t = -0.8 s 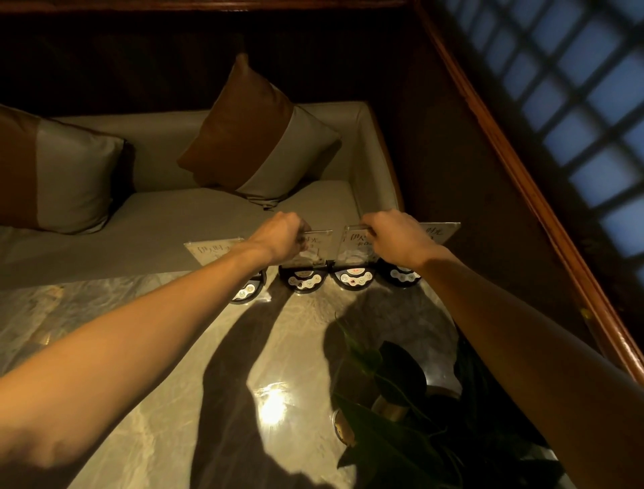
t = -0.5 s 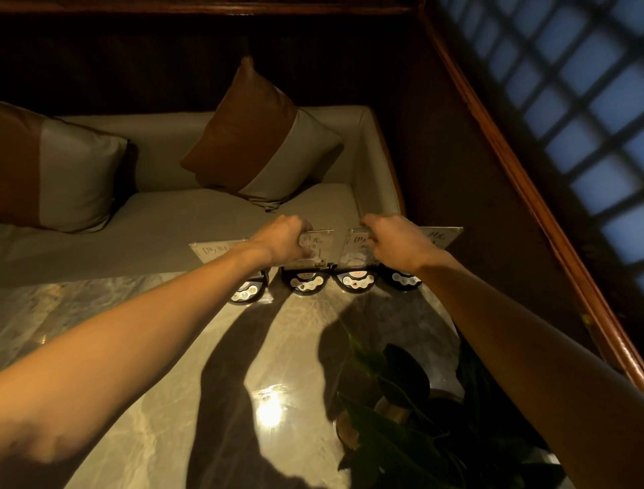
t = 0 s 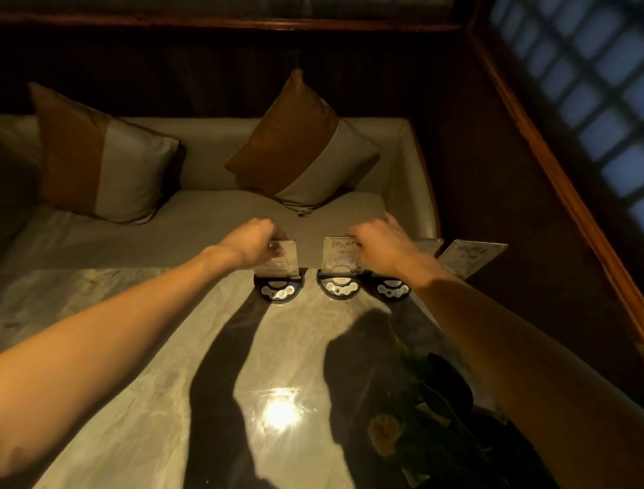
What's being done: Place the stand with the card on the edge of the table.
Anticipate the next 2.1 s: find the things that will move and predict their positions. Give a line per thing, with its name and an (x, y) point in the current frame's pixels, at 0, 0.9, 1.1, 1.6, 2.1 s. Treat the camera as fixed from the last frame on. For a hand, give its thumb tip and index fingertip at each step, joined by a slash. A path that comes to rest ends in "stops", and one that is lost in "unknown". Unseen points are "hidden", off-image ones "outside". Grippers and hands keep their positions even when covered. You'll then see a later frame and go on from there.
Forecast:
clear card stand with black base: (277, 271) (289, 268) stops
left hand: (279, 252)/(282, 246) (298, 245)/(302, 238) (298, 246)/(304, 237) (299, 247)/(305, 234) (299, 256)/(307, 230)

